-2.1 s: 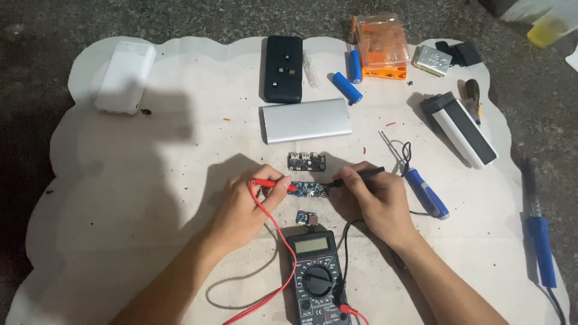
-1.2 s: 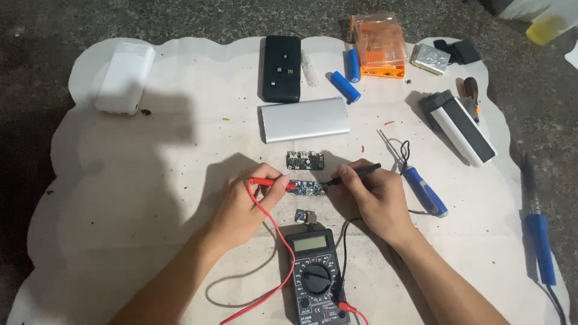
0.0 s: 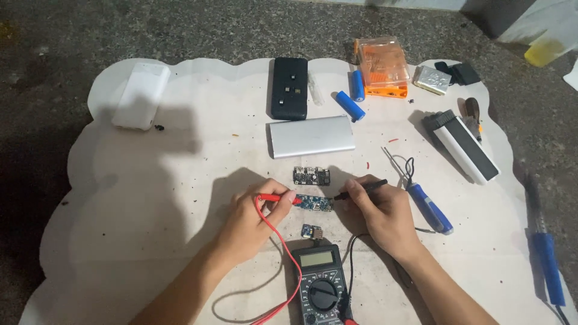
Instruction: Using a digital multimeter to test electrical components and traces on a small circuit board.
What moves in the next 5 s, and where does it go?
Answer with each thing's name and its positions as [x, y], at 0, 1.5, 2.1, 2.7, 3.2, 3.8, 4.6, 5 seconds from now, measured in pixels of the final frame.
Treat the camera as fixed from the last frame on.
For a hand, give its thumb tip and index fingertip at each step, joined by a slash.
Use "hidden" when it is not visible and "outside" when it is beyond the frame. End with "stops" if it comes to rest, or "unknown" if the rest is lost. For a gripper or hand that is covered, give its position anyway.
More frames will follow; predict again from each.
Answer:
black multimeter probe: [360, 190] [360, 190] [356, 193] [359, 194] [352, 193] [355, 194] [351, 205] [344, 216]
right hand: [352, 184]/[345, 196] [350, 183]/[344, 199] [340, 187]/[335, 200] [345, 185]/[340, 195] [335, 185]/[336, 207] [341, 182]/[336, 199] [336, 203]/[334, 200] [329, 217]/[332, 216]

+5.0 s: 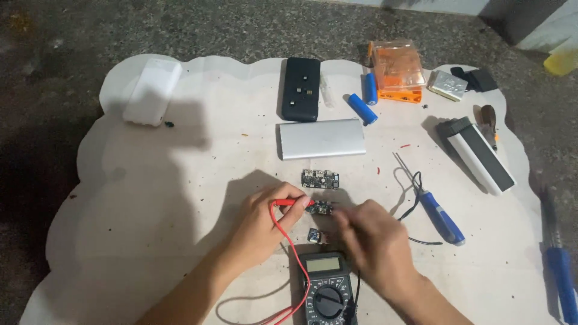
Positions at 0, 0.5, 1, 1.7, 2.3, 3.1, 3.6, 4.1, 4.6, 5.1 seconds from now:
black multimeter probe: [354, 221] [368, 201] [364, 204] [364, 203] [350, 226] [363, 205] stops
right hand: [338, 221]/[341, 220] [354, 191]/[347, 205] [351, 193]/[344, 205] [353, 197]/[344, 207] [333, 223]/[332, 213] [345, 198]/[338, 208] [350, 194]/[342, 206] [344, 198]/[334, 207] stops

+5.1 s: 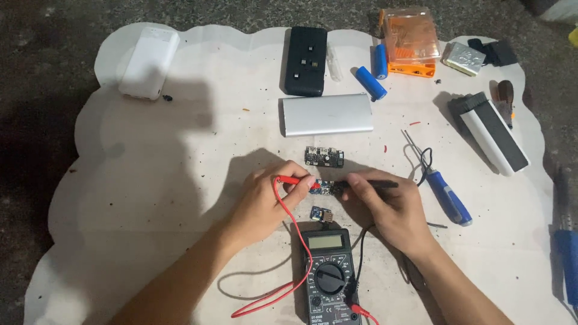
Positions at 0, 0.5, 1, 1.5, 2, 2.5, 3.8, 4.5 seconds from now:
red multimeter probe: [297, 182] [288, 175] stops
black multimeter probe: [368, 184] [361, 176] [351, 181] [357, 173] [367, 168] [365, 177] [360, 181] [365, 179]
left hand: [311, 177]/[309, 180] [301, 171]/[300, 176] [302, 176]/[299, 181] [302, 175]/[299, 178] [307, 176]/[305, 177] [310, 175]/[309, 174] [302, 174]/[298, 181] [303, 177]/[298, 186]
right hand: [349, 176]/[340, 185] [327, 199]/[337, 177] [343, 209]/[333, 182] [334, 200]/[334, 175] [341, 216]/[348, 153] [345, 177]/[342, 179] [346, 181]/[337, 181] [354, 177]/[345, 194]

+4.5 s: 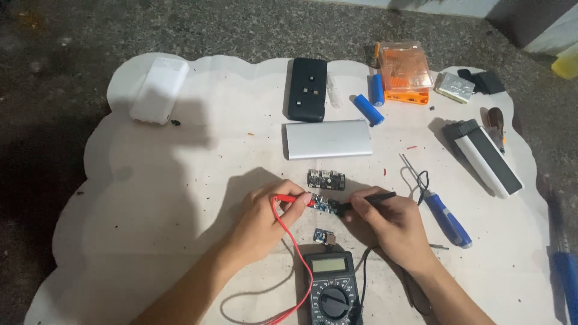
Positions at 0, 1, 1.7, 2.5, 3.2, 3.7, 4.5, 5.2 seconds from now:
red multimeter probe: [294, 200] [292, 198] [294, 200] [294, 201] [290, 198] [292, 199] [295, 202] [281, 195]
black multimeter probe: [367, 201] [365, 200] [364, 201] [366, 200] [365, 199] [366, 201] [361, 202] [356, 212]
left hand: [307, 199]/[301, 207] [304, 194]/[298, 203] [305, 198]/[298, 207] [307, 198]/[299, 207] [304, 195]/[297, 206] [305, 197]/[298, 207] [307, 200]/[296, 210] [292, 191]/[290, 202]
right hand: [356, 199]/[347, 216] [350, 195]/[348, 213] [346, 200]/[346, 216] [348, 198]/[349, 216] [348, 198]/[348, 216] [347, 196]/[348, 216] [346, 200]/[346, 216] [331, 220]/[333, 197]

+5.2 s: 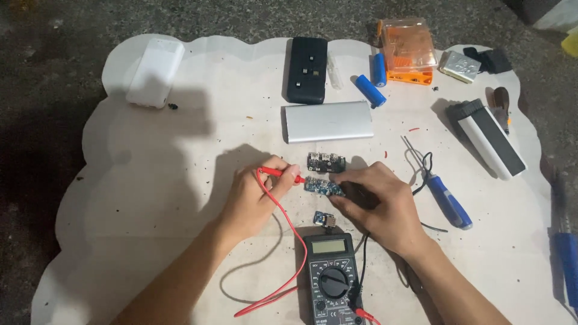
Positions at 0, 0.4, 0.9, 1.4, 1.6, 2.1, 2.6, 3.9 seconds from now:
red multimeter probe: [281, 174] [288, 179] [289, 181] [282, 178] [287, 179] [291, 185] [293, 184] [307, 203]
left hand: [292, 171]/[290, 181] [301, 176]/[296, 184] [303, 177]/[298, 185] [297, 173]/[296, 181] [300, 177]/[299, 186] [304, 183]/[301, 193] [309, 185]/[310, 186] [311, 201]/[315, 185]
right hand: [331, 198]/[333, 175] [334, 198]/[332, 177] [334, 198]/[332, 176] [337, 199]/[333, 181] [337, 199]/[331, 181] [334, 202]/[332, 189] [336, 200]/[333, 189] [333, 200]/[332, 193]

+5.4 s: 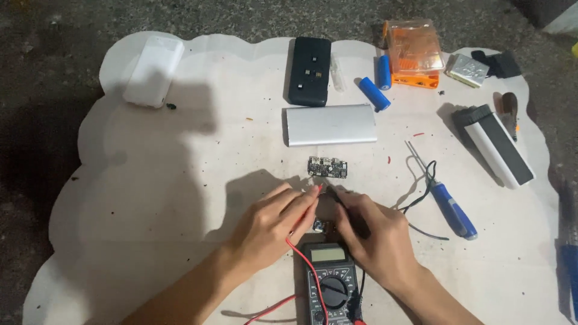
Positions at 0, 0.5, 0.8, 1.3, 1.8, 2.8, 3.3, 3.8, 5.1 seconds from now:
red multimeter probe: [306, 210] [310, 212] [309, 214] [302, 210] [297, 204] [296, 190] [292, 184] stops
black multimeter probe: [348, 212] [348, 214] [344, 215] [362, 196] [365, 187] [376, 181] [375, 183] [373, 182] [380, 177]
left hand: [314, 198]/[319, 188] [315, 202]/[319, 198] [321, 204]/[316, 210] [315, 199]/[316, 202] [313, 194]/[311, 192] [315, 190]/[317, 185] [307, 180]/[307, 189] stops
right hand: [339, 213]/[340, 196] [339, 218]/[337, 201] [336, 217]/[333, 205] [340, 195]/[345, 183] [347, 189]/[349, 176] [363, 180]/[354, 191] [362, 180]/[351, 186] [362, 183]/[352, 189] [366, 177]/[355, 184]

